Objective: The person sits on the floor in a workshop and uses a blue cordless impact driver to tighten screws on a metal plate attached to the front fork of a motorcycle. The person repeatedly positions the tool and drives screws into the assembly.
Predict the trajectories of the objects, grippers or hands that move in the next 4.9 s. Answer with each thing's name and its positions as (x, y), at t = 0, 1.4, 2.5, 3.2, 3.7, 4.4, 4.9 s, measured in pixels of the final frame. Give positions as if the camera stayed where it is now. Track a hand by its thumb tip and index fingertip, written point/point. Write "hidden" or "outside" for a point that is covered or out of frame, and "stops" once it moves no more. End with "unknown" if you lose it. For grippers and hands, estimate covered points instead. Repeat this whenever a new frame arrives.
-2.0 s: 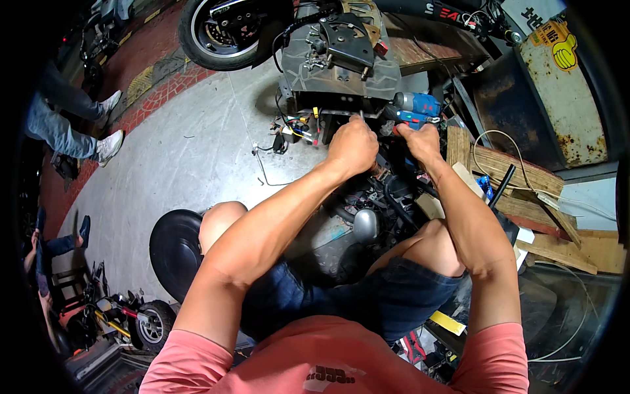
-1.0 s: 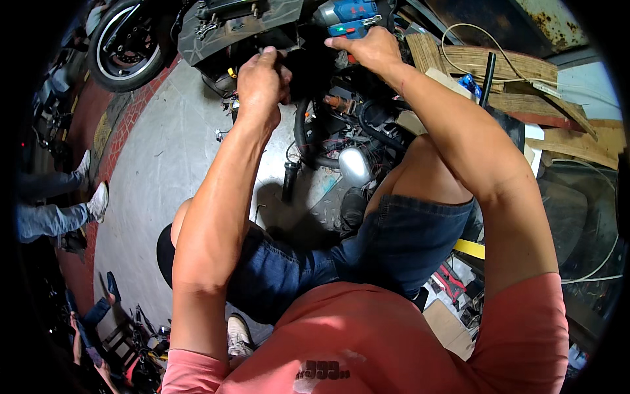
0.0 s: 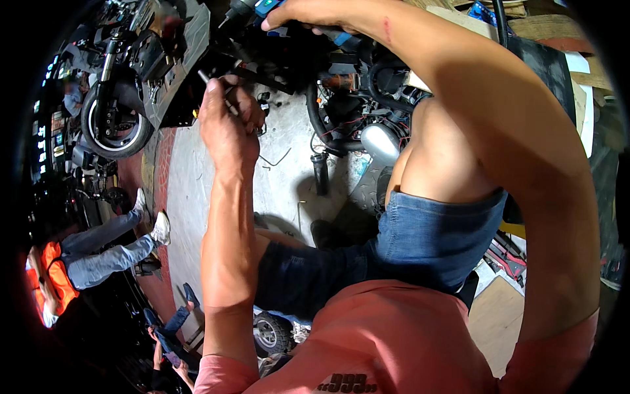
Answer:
blue cordless impact driver: (268, 8) (280, 9) outside outside (338, 30) outside outside
L-shaped metal socket wrench: (209, 82) (217, 75) (233, 70) (229, 72) (230, 71) hidden hidden
left hand: (210, 80)/(239, 78) (243, 72)/(249, 79) (247, 76)/(250, 77) (226, 78)/(248, 66) (208, 78)/(223, 77) (225, 57)/(234, 56) (216, 69)/(224, 82)
right hand: (267, 24)/(300, 21) (280, 25)/(311, 13) (294, 25)/(329, 22) (274, 16)/(282, 24) (278, 13)/(291, 18) (279, 13)/(291, 13) (264, 29)/(292, 27)

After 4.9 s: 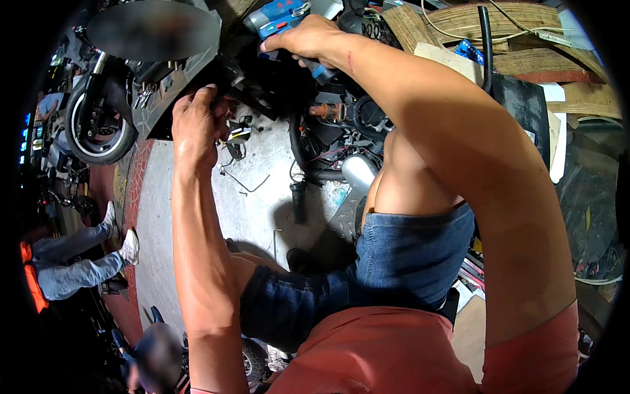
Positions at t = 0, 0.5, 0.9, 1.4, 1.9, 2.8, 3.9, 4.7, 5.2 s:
blue cordless impact driver: (281, 22) (277, 26) (274, 24) (291, 16) (295, 16) (279, 22) (273, 20) (260, 16) (263, 19)
left hand: (211, 85)/(218, 100) (207, 83)/(211, 104) (213, 84)/(217, 103) (230, 89)/(235, 78) (235, 84)/(238, 75) (221, 88)/(244, 108) (223, 91)/(233, 104) (203, 96)/(205, 109) (199, 104)/(203, 116)
right hand: (262, 51)/(288, 52) (260, 56)/(281, 56) (267, 51)/(297, 37) (284, 42)/(314, 42) (291, 41)/(317, 45) (271, 51)/(309, 42) (270, 50)/(297, 42) (256, 47)/(286, 32) (257, 47)/(274, 38)

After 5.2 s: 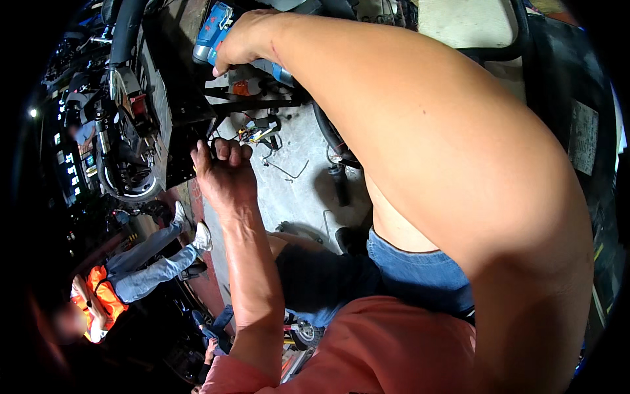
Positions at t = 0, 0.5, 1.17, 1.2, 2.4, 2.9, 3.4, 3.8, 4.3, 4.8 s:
blue cordless impact driver: (217, 37) (304, 46) (171, 217) (191, 232) (217, 224) (208, 210) (187, 199) (196, 190) stops
L-shaped metal socket wrench: (212, 136) (205, 138) (216, 238) (216, 236) (200, 181) (186, 159) (200, 153) (199, 150) (198, 147) (194, 156)
left hand: (197, 144)/(205, 152) (199, 153)/(206, 146) (219, 257)/(223, 217) (218, 265)/(220, 224) (211, 251)/(217, 237) (215, 229)/(216, 215) (192, 201)/(200, 195) (204, 192)/(212, 184) stops
right hand: (224, 69)/(242, 45) (237, 37)/(261, 20) (203, 242)/(176, 208) (213, 250)/(183, 221) (197, 185)/(210, 186) (176, 154)/(190, 159) (188, 149)/(196, 152) (198, 152)/(211, 153) (202, 163)/(209, 141) (197, 165)/(188, 147)

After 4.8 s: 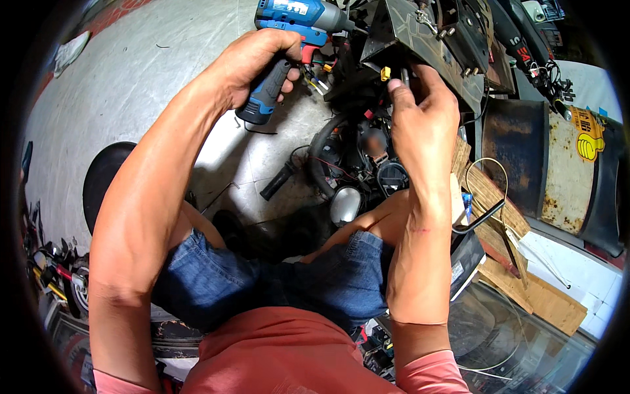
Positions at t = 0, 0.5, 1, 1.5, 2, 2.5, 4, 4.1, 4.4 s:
L-shaped metal socket wrench: (405, 78) (395, 78) (415, 83) (413, 82) (412, 81) (400, 81) (391, 73) stops
left hand: (300, 52)/(300, 59) (304, 51)/(303, 60) (305, 48)/(305, 55) (310, 63)/(309, 60) (304, 54)/(310, 54) (311, 55)/(308, 59) (301, 46)/(304, 53) stops
right hand: (398, 82)/(412, 68) (387, 85)/(395, 70) (406, 82)/(411, 81) (406, 84)/(409, 73) (406, 84)/(409, 69) (396, 87)/(400, 85) (390, 79)/(386, 74) (390, 76)/(388, 69) (387, 81)/(382, 78)

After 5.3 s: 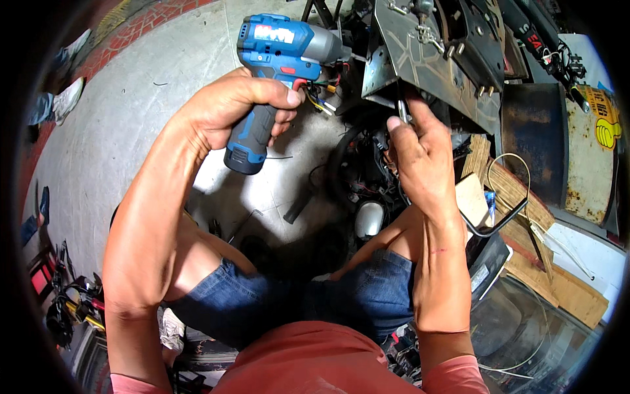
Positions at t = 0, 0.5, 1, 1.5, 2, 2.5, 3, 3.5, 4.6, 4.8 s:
blue cordless impact driver: (279, 64) (282, 64) (284, 59) (287, 60) (289, 52) (290, 55) (289, 53) (288, 43) stops
L-shaped metal socket wrench: (402, 110) (402, 113) (400, 106) (466, 150) (334, 67) (433, 89) (555, 278) (426, 124) (418, 104) hidden
left hand: (300, 98)/(294, 101) (302, 101)/(298, 96) (301, 93)/(299, 92) (307, 90)/(308, 92) (309, 87)/(307, 90) (310, 87)/(309, 89) (308, 78)/(309, 81) (317, 60)/(313, 64) (323, 61)/(319, 60) (322, 58)/(320, 59)
right hand: (394, 123)/(395, 121) (394, 126)/(393, 106) (393, 116)/(394, 99) (441, 161)/(445, 173) (356, 50)/outside (399, 62)/(421, 16) (484, 96)/(462, 80) (428, 153)/(419, 142) (429, 95)/(430, 102) (425, 87)/(425, 90)

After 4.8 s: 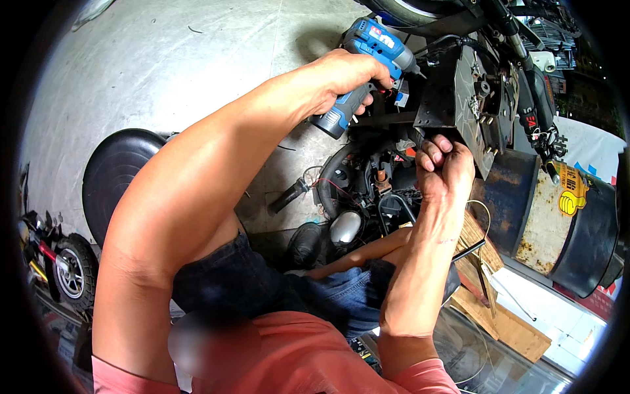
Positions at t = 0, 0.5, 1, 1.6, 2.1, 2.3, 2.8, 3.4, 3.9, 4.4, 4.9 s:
blue cordless impact driver: (373, 55) (382, 55) (376, 53) (367, 52) (346, 47) (344, 49) (350, 49) (381, 55) (384, 55) stops
left hand: (396, 83)/(386, 81) (394, 86)/(385, 83) (390, 84)/(377, 84) (383, 83)/(364, 83) (357, 87)/(341, 81) (354, 86)/(342, 85) (360, 85)/(341, 87) (375, 87)/(349, 88) (387, 92)/(355, 87) (383, 86)/(351, 83) (387, 85)/(354, 79)
right hand: (450, 134)/(451, 137) (446, 136)/(449, 147) (444, 137)/(448, 152) (420, 138)/(416, 142) (411, 139)/(407, 139) (415, 140)/(412, 139) (408, 148)/(406, 139) (435, 137)/(435, 138) (439, 137)/(433, 139) (439, 133)/(432, 140) (491, 141)/(450, 135)

